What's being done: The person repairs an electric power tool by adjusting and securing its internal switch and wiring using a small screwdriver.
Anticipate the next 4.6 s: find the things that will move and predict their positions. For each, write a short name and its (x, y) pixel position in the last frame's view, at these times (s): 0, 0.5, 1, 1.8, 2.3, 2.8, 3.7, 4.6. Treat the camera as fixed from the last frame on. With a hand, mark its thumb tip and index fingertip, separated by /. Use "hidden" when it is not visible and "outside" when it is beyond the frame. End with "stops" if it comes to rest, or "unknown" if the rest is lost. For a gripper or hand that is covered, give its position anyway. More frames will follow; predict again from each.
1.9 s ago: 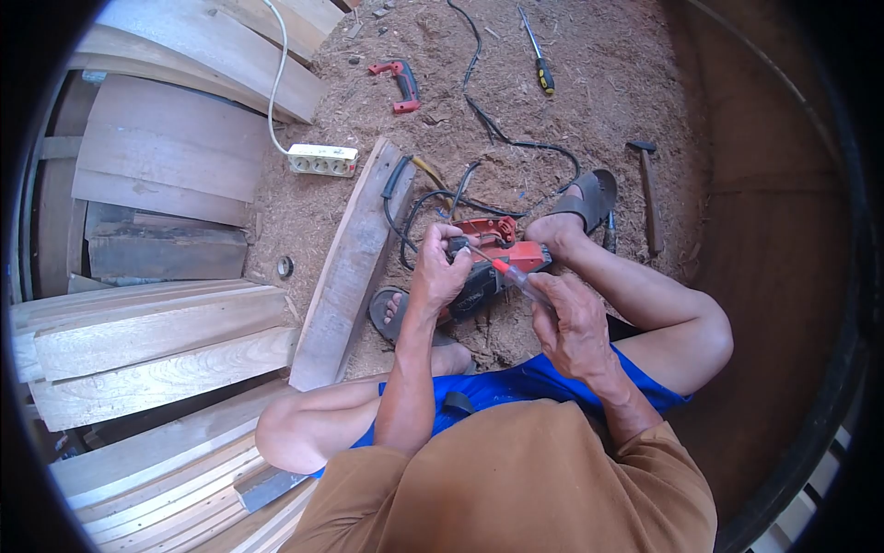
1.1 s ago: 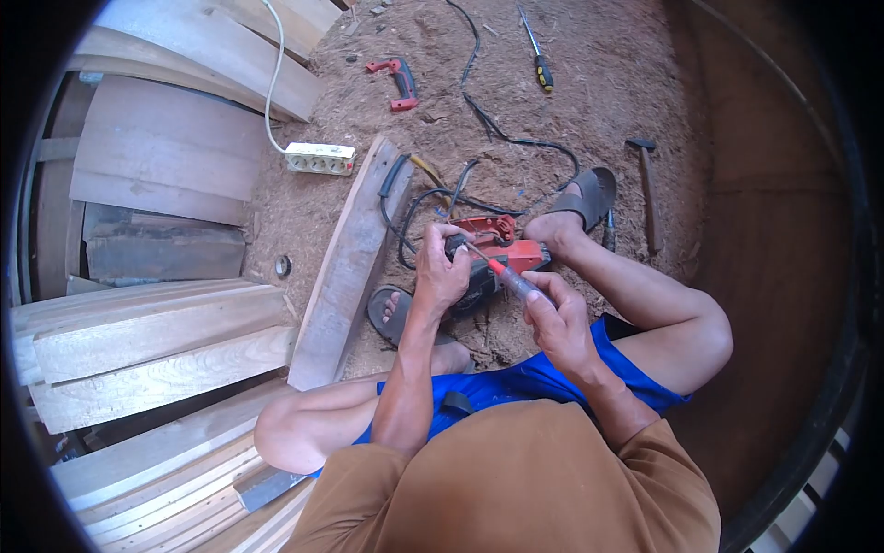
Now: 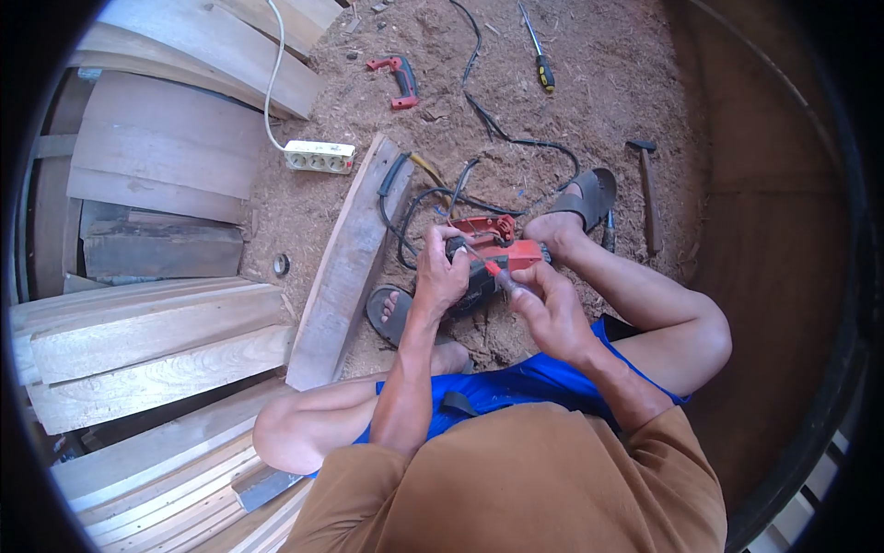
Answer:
small screwdriver with red and translucent handle: (495, 270) (496, 266) (495, 265) (481, 208) (484, 207) (487, 202) (491, 208) (503, 205)
right hand: (511, 292)/(514, 277) (521, 300)/(520, 277) (519, 287)/(516, 272) (483, 256)/(490, 248) (482, 252)/(488, 242) (481, 248)/(484, 237) (479, 253)/(489, 244) (482, 248)/(492, 247)

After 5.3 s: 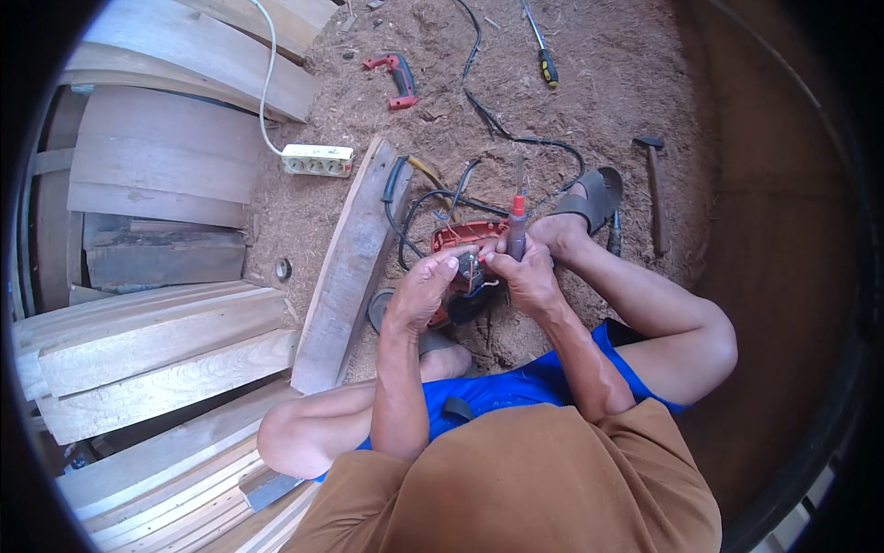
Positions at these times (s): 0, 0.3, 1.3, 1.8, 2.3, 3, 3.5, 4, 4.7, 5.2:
small screwdriver with red and translucent handle: (518, 207) (534, 212) (521, 217) (521, 217) (513, 218) (503, 278) (498, 275) (493, 276) (488, 275) (477, 278)
small black switch with wires: (468, 264) (469, 254) (469, 255) (471, 256) (461, 251) (454, 246) (454, 245) (454, 244) (448, 248) (446, 253)
left hand: (458, 257)/(474, 245) (463, 255)/(474, 238) (464, 250)/(480, 237) (460, 249)/(479, 238) (466, 255)/(475, 236) (462, 248)/(466, 234) (463, 249)/(466, 233) (461, 249)/(467, 232) (443, 236)/(459, 235) (436, 241)/(451, 238)
right hand: (486, 252)/(493, 248) (493, 265)/(501, 251) (490, 264)/(496, 263) (491, 262)/(496, 256) (498, 263)/(504, 255) (534, 319)/(526, 284) (530, 317)/(520, 282) (517, 316)/(512, 284) (522, 307)/(518, 282) (502, 317)/(493, 284)

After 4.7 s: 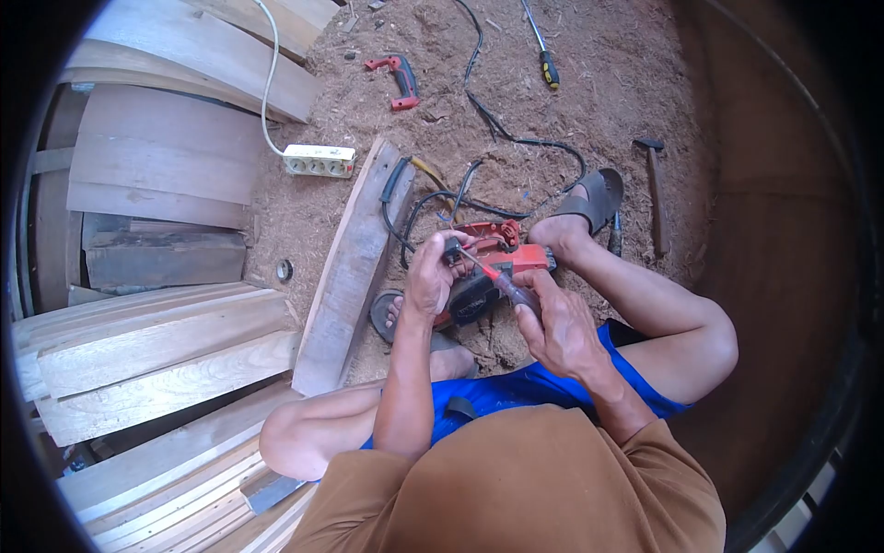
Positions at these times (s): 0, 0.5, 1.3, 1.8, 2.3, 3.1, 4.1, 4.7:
right hand: (527, 307)/(522, 283) (506, 317)/(498, 284) (504, 313)/(499, 285) (505, 313)/(497, 291) (508, 310)/(510, 280) (517, 320)/(507, 291) (501, 308)/(496, 288) (503, 314)/(499, 291)

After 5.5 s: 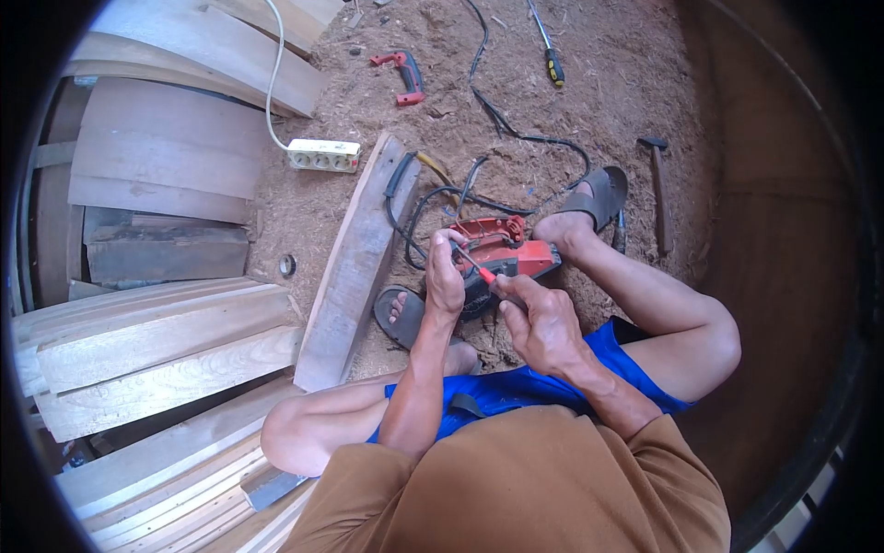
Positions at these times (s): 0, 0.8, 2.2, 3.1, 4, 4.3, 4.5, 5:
small screwdriver with red and translucent handle: (488, 276) (503, 194) stops
small black switch with wires: (453, 249) (457, 249) (466, 244) (472, 245) (477, 245) (475, 243) (477, 248) (472, 250)
left hand: (434, 237)/(461, 241) (454, 244)/(459, 237) (456, 245)/(457, 240) (463, 243)/(470, 233) stops
right hand: (511, 305)/(505, 285) (506, 244)/(517, 230) (488, 241)/(495, 239) (490, 243)/(496, 235) (489, 244)/(497, 235) (487, 245)/(495, 237) (489, 245)/(495, 238) (483, 244)/(490, 232)

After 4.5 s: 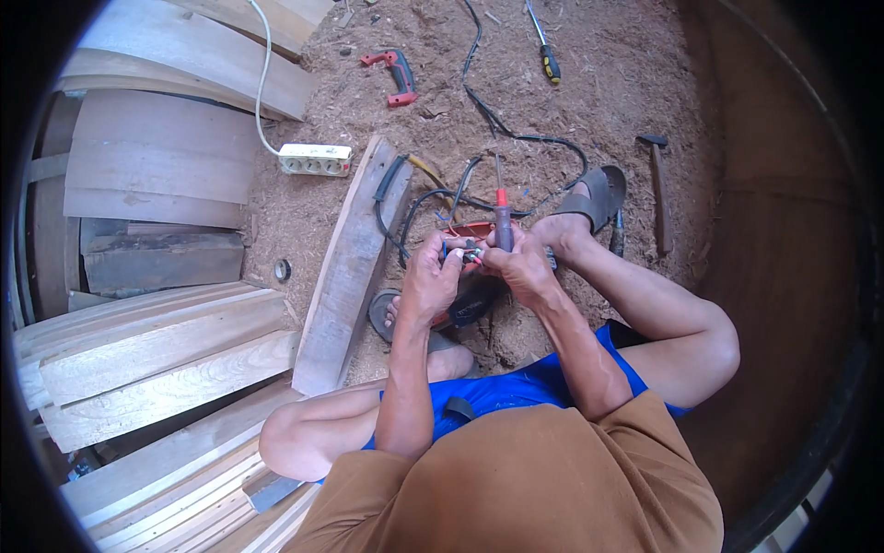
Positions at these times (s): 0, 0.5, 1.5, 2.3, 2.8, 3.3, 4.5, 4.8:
small screwdriver with red and translucent handle: (501, 200) (499, 199) (496, 202) (499, 205) (503, 202) (510, 204) (511, 216) (488, 228)
left hand: (459, 250)/(466, 245) (458, 253)/(457, 253) (465, 259)/(469, 246) (462, 253)/(459, 236) (472, 265)/(460, 238) (466, 262)/(459, 234) (466, 259)/(458, 233) (470, 251)/(469, 232)
right hand: (481, 251)/(488, 244) (475, 250)/(483, 238) (480, 254)/(487, 248) (487, 259)/(495, 253) (487, 252)/(492, 246) (493, 252)/(498, 241) (498, 260)/(499, 248) (493, 271)/(500, 248)

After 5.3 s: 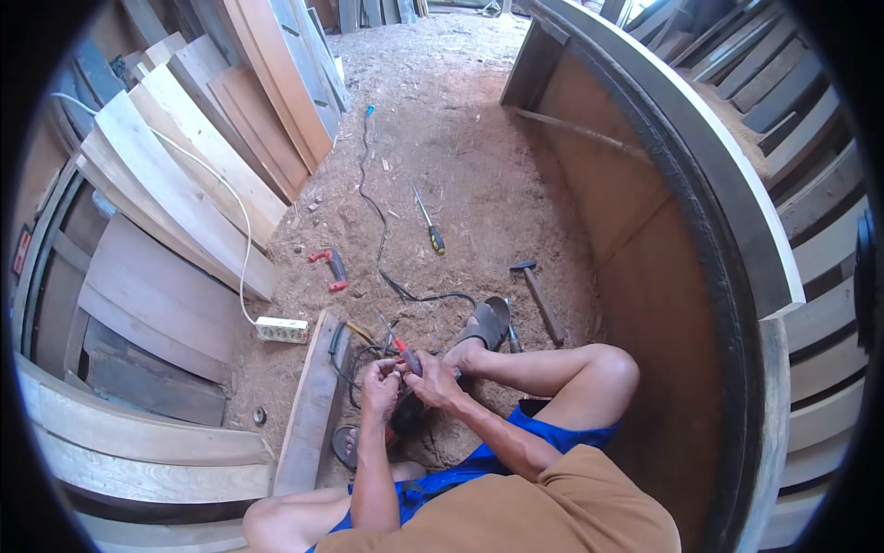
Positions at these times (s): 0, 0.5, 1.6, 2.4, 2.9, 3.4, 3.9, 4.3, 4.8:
small screwdriver with red and translucent handle: (402, 347) (414, 345) (380, 349) (389, 347) (408, 336) (414, 371) (414, 373) (408, 373) (407, 377)
small black switch with wires: (398, 369) (379, 373) (391, 374) (391, 378) (383, 372) stops
left hand: (396, 370)/(395, 363) (385, 373)/(381, 366) (389, 367)/(387, 365) (391, 381)/(391, 367) (382, 371)/(379, 358) stops
right hand: (405, 375)/(406, 362) (418, 373)/(426, 364) (395, 372)/(399, 357) (395, 371)/(402, 362) (419, 360)/(420, 344) (440, 387)/(429, 369) (439, 389)/(427, 372) (427, 384)/(420, 369) (424, 389)/(416, 374)

